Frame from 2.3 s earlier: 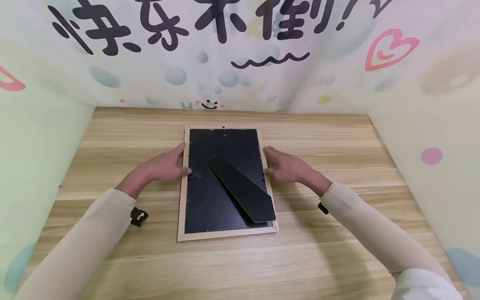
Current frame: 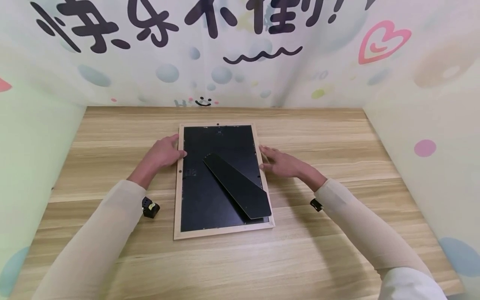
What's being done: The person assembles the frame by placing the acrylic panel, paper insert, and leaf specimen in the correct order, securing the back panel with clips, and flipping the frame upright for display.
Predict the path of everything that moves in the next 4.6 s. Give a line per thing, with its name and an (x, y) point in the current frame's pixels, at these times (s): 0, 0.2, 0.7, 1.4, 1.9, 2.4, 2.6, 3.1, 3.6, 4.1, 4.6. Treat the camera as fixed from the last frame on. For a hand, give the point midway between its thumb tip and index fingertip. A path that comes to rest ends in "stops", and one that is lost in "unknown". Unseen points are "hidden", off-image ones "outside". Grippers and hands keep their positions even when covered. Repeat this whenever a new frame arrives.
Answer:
left hand: (181, 142) (181, 142) (184, 145) (208, 170) (220, 195) (224, 203) stops

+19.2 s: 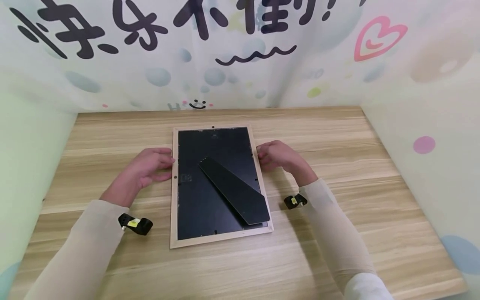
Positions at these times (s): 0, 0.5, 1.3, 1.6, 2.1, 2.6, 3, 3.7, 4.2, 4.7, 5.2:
wooden picture frame with black back and stand: (217, 182) (217, 182) (218, 173) (217, 170) (217, 166) (215, 161) (214, 155) (214, 143) (216, 134) (216, 130) (215, 128)
left hand: (173, 155) (174, 157) (170, 154) (168, 151) (165, 147) (163, 143) (161, 139) (157, 132) (154, 128) (157, 127) (158, 124)
right hand: (256, 152) (254, 151) (257, 143) (258, 140) (261, 134) (262, 128) (264, 123) (268, 115) (273, 111) stops

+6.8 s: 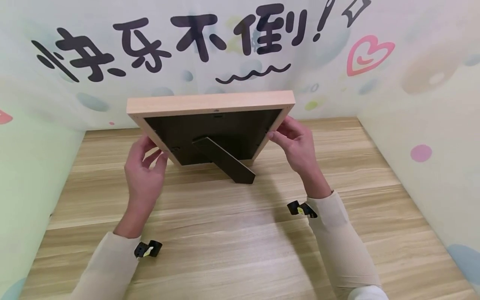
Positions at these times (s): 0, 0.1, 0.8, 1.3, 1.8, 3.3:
left hand: (161, 144) (159, 147) (201, 165) (212, 167) (210, 172) (156, 157)
right hand: (268, 125) (268, 125) (268, 126) (268, 127) (267, 129) (271, 141)

